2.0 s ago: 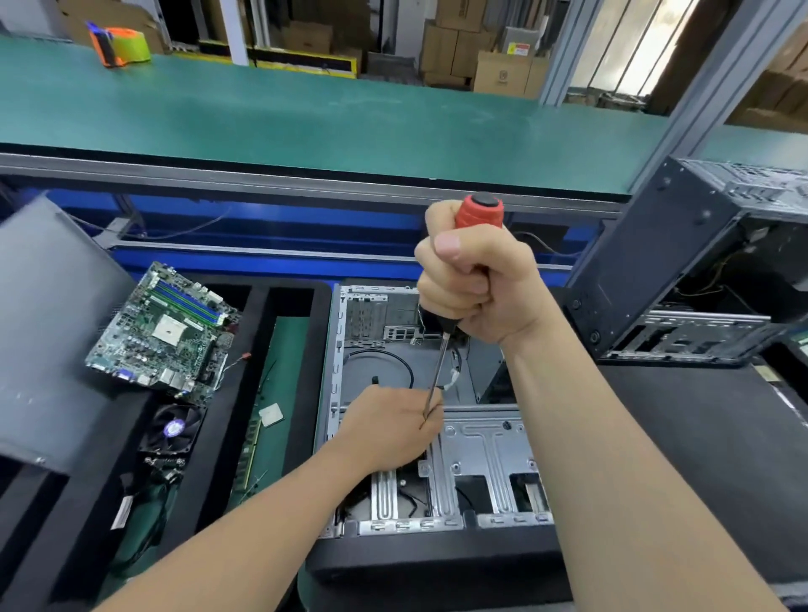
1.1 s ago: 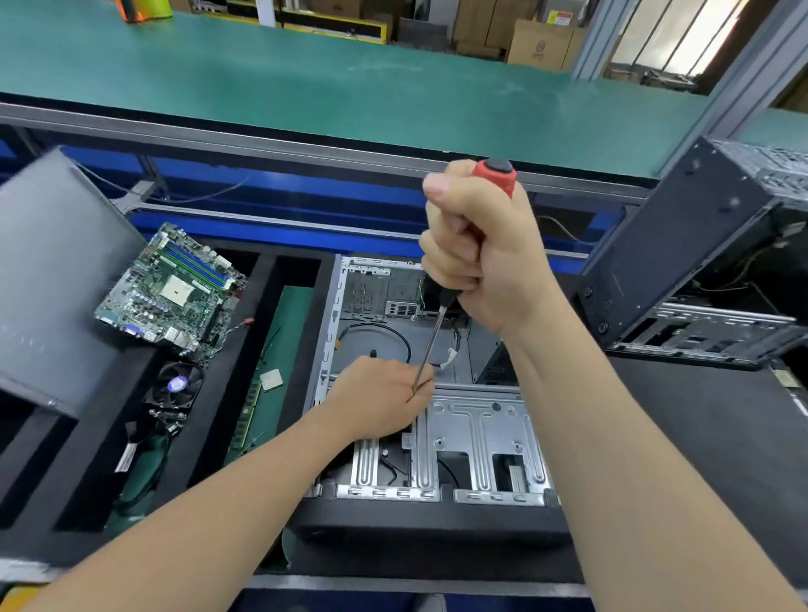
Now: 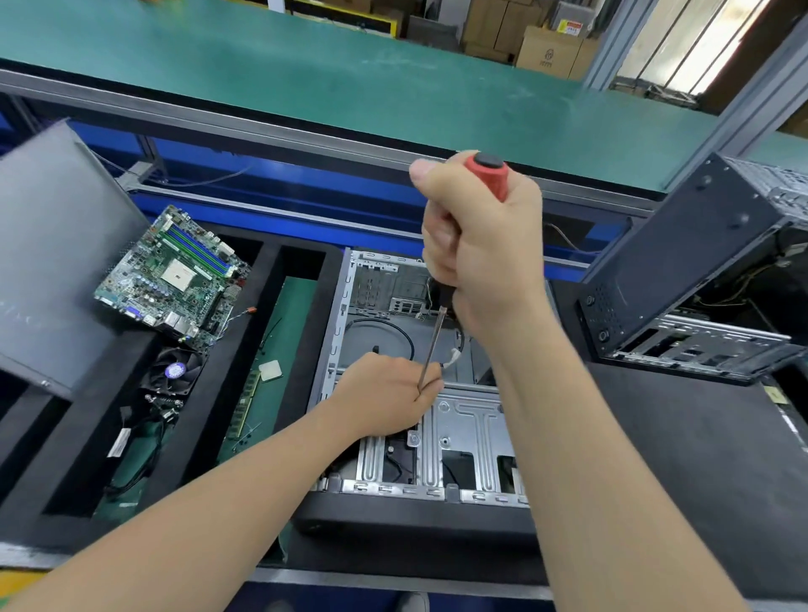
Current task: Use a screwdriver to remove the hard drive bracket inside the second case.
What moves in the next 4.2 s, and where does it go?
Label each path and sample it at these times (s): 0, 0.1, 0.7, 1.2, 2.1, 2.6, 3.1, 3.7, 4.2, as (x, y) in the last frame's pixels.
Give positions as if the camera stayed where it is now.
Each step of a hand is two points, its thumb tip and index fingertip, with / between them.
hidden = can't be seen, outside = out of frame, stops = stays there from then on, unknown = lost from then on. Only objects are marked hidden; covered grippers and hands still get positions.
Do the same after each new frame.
red-handled screwdriver: (449, 285) (453, 280) (464, 259) (446, 280) (476, 276) (468, 273) (477, 275) (471, 276) (470, 283)
left hand: (437, 375)/(418, 385) (438, 373)/(420, 383) (445, 376)/(422, 385) (443, 374)/(420, 384) (438, 375)/(409, 392) (443, 375)/(419, 384) (419, 384)/(408, 396) (444, 377)/(417, 385) (438, 413)/(438, 378)
right hand: (415, 181)/(458, 224) (420, 191)/(473, 215) (456, 146)/(458, 181) (413, 189)/(446, 221) (455, 165)/(470, 225) (461, 226)/(482, 226) (464, 168)/(468, 229) (450, 231)/(475, 236) (443, 172)/(475, 223)

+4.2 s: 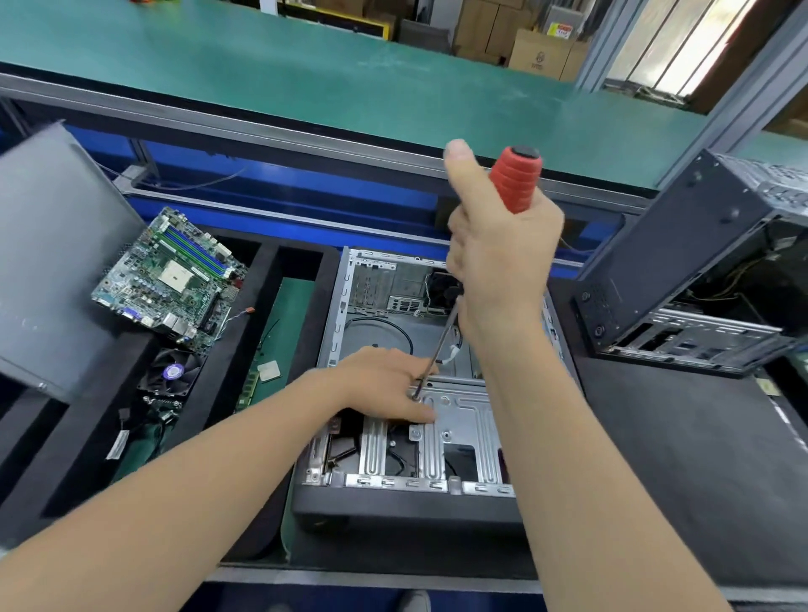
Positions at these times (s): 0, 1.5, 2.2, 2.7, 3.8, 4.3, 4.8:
red-handled screwdriver: (470, 275) (456, 276) (447, 264) (460, 258) (460, 255) (463, 272) (462, 251)
left hand: (438, 408)/(437, 374) (403, 386)/(439, 376) (392, 369)/(405, 366) (392, 367)/(411, 356) (388, 367)/(407, 362) (388, 369)/(410, 361) (403, 362)/(399, 375)
right hand: (442, 166)/(474, 216) (429, 202)/(441, 203) (414, 162)/(452, 197) (438, 158)/(451, 177) (453, 169)/(463, 175) (433, 183)/(482, 201) (462, 153)/(460, 171)

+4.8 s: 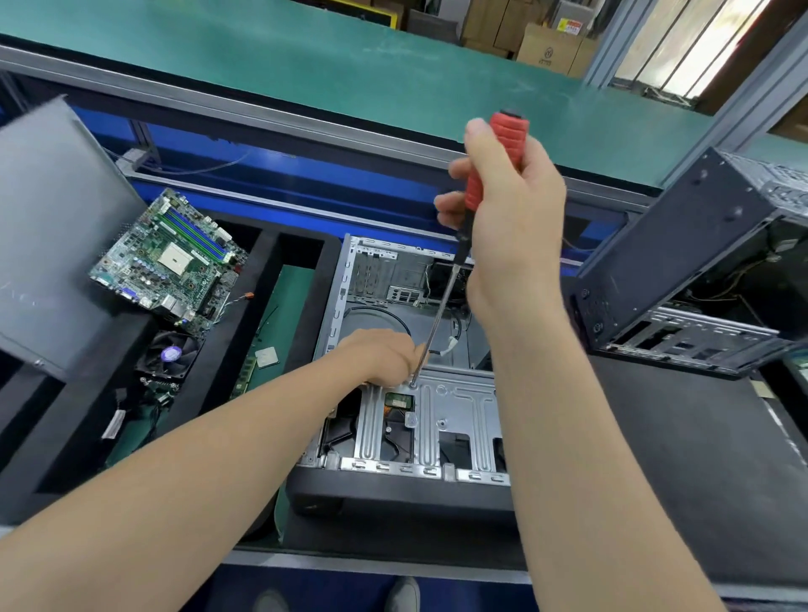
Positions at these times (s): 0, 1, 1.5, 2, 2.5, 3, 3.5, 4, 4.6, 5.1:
red-handled screwdriver: (466, 237) (472, 238) (482, 228) (406, 188) (260, 299) (257, 327) (382, 201) (393, 239) (366, 244) (355, 237)
left hand: (402, 352)/(397, 364) (409, 364)/(429, 370) (420, 368)/(412, 370) (308, 300)/(306, 303) (226, 412)/(233, 405) (258, 439)/(256, 424) (327, 307)/(342, 299) (354, 342)/(366, 350) (344, 346)/(348, 356) (340, 351)/(343, 353)
right hand: (469, 138)/(466, 156) (469, 143)/(466, 153) (491, 123)/(495, 139) (401, 82)/(419, 117) (245, 231)/(258, 249) (251, 262)/(260, 275) (390, 99)/(400, 121) (385, 122)/(400, 158) (337, 144)/(354, 163) (336, 130)/(356, 159)

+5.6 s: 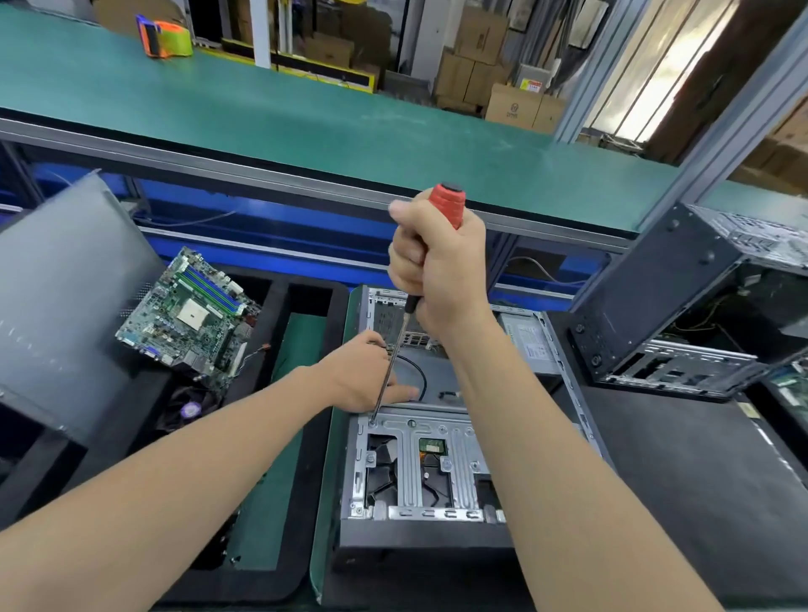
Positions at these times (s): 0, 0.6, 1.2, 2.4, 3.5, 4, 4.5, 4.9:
red-handled screwdriver: (413, 300) (386, 283) (391, 312) (400, 296) (385, 282) (394, 290) (372, 283) (390, 291)
left hand: (419, 392)/(365, 396) (419, 414)/(366, 399) (416, 422)/(375, 401) (424, 418)/(369, 398) stops
right hand: (391, 220)/(422, 235) (364, 212)/(379, 210) (358, 236)/(377, 242) (362, 206)/(380, 216) (360, 188)/(371, 204) (360, 207)/(392, 224) (339, 199)/(356, 211) (351, 191)/(388, 224)

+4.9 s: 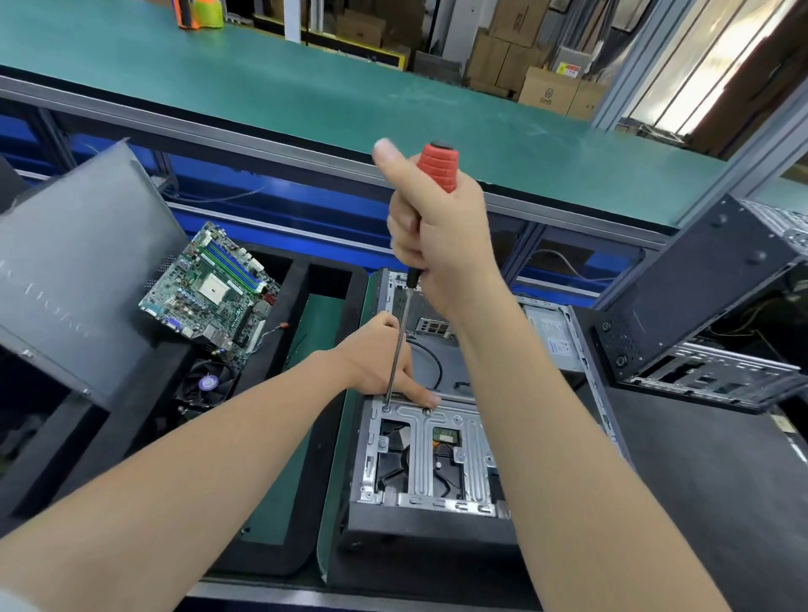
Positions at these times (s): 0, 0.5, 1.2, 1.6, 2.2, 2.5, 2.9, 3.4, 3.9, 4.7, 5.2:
red-handled screwdriver: (414, 273) (429, 267) (418, 276) (414, 262) (422, 274) (437, 282) (433, 271) (426, 280) (429, 269) (419, 276) (437, 273)
left hand: (440, 402)/(383, 374) (440, 402)/(381, 381) (440, 401)/(382, 373) (442, 401)/(382, 375) (443, 399)/(384, 378) (444, 401)/(402, 395) (441, 400)/(389, 389) (442, 399)/(388, 385) (441, 400)/(396, 391) (441, 400)/(384, 381) (443, 397)/(389, 390)
right hand: (378, 164)/(415, 201) (404, 171)/(410, 173) (386, 187)/(384, 181) (383, 181)/(394, 178) (396, 180)/(431, 204) (421, 189)/(445, 209) (431, 171)/(436, 182) (396, 187)/(437, 203) (423, 172)/(427, 181) (382, 180)/(408, 189) (416, 165)/(442, 199)

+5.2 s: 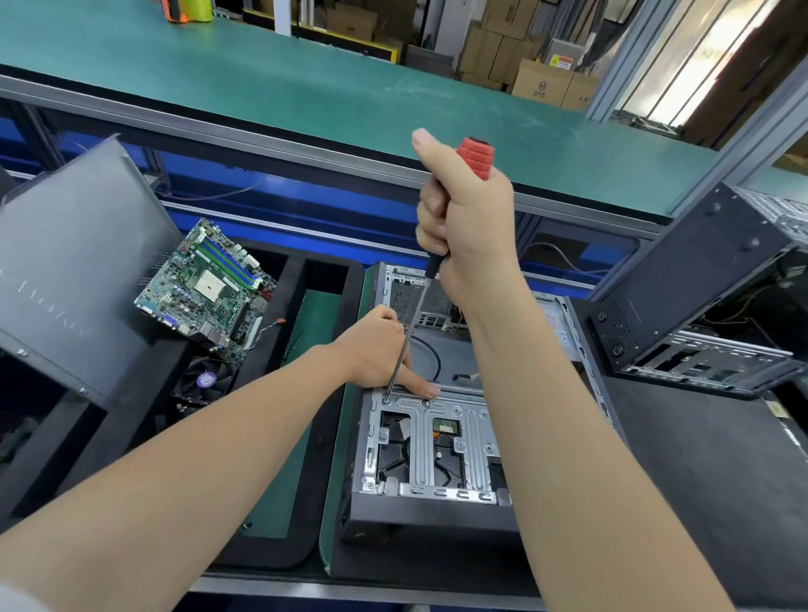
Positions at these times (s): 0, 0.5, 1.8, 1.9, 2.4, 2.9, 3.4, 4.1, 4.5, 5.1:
red-handled screwdriver: (434, 262) (433, 259) (428, 259) (428, 263) (429, 262) (444, 257) (469, 245) (476, 234) (408, 232) (319, 311)
left hand: (442, 388)/(389, 382) (444, 392)/(403, 389) (443, 392)/(403, 391) (441, 392)/(395, 388) (442, 391)/(391, 388) (441, 386)/(397, 384) (411, 394)/(425, 383) (416, 358)/(415, 371) (351, 326)/(359, 348) (281, 461)/(279, 460)
right hand: (412, 154)/(439, 187) (404, 169)/(417, 171) (413, 169)/(423, 181) (411, 169)/(428, 189) (404, 175)/(423, 192) (422, 169)/(447, 184) (455, 151)/(480, 167) (465, 142)/(488, 154) (395, 137)/(419, 152) (302, 238)/(315, 245)

